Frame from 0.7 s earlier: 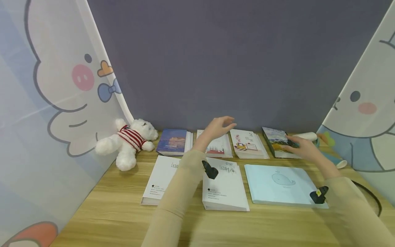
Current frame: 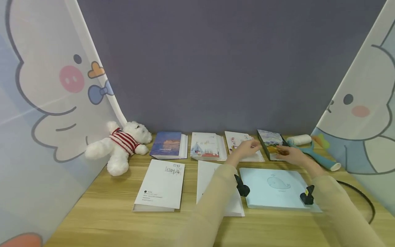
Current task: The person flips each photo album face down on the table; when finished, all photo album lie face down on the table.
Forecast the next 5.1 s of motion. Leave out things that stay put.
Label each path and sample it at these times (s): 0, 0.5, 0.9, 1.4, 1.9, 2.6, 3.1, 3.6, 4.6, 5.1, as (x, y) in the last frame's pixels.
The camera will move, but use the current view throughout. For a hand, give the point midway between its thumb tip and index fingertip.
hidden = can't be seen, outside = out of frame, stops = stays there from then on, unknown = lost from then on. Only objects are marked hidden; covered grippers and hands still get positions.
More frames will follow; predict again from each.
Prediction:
left hand: (264, 146) (270, 155) (270, 158) (269, 158) (269, 154) (273, 147) (275, 145) (279, 151) (278, 161) (278, 162)
right hand: (279, 152) (277, 155) (276, 156) (277, 155) (277, 154) (284, 143) (285, 138) (293, 136) (296, 150) (292, 154)

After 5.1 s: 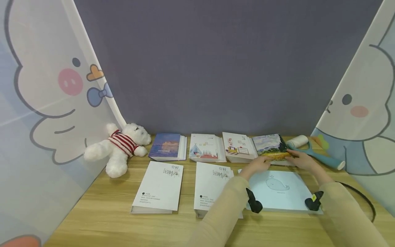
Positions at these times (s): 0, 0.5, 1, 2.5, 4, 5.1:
white illustrated photo album with tan spine: (239, 146) (239, 146) (239, 146) (239, 147) (239, 142) (240, 137)
left hand: (276, 163) (277, 163) (267, 151) (231, 158) (232, 139) (237, 140)
right hand: (291, 155) (296, 155) (285, 145) (248, 156) (242, 148) (244, 137)

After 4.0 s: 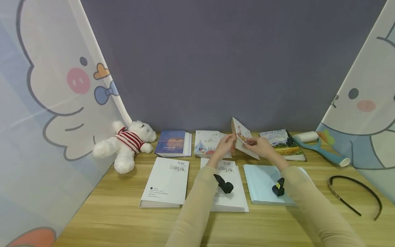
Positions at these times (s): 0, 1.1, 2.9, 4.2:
left hand: (237, 135) (242, 136) (236, 152) (237, 150)
right hand: (247, 144) (249, 133) unknown

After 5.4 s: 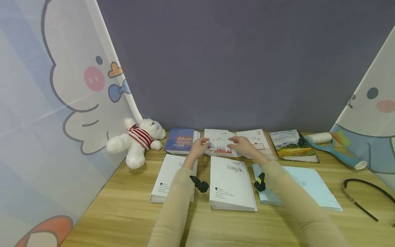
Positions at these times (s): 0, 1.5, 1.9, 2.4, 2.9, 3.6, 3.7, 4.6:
white sailboat photo album with light blue spine: (220, 143) (215, 139) (214, 136) (213, 135) (212, 132) (213, 131) (213, 132) (217, 135)
left hand: (210, 141) (201, 140) (201, 134) (201, 130) (203, 133) (206, 133) (206, 135) (210, 144)
right hand: (229, 143) (221, 148) (216, 144) (212, 140) (212, 137) (213, 130) (213, 131) (220, 133)

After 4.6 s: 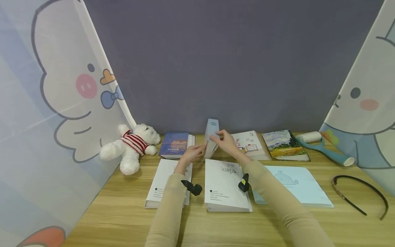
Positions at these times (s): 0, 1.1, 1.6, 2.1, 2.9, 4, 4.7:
white sailboat photo album with light blue spine: (211, 137) (211, 144) stops
left hand: (205, 147) (201, 153) (201, 153) (204, 152) (198, 148) (162, 147) (159, 155)
right hand: (213, 135) (223, 147) (224, 150) (223, 151) (223, 148) (188, 142) (180, 149)

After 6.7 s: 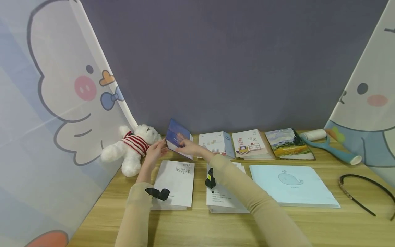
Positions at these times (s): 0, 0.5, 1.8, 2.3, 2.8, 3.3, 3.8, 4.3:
dark blue photo album with sunset cover: (178, 137) (179, 137) (182, 137) (184, 137) (184, 141) (184, 143) (180, 147) (180, 147)
left hand: (161, 141) (165, 138) (172, 143) (175, 145) (173, 150) (175, 152) stops
right hand: (173, 148) (174, 141) (182, 133) (184, 132) (192, 140) (193, 147) (187, 147) (186, 156)

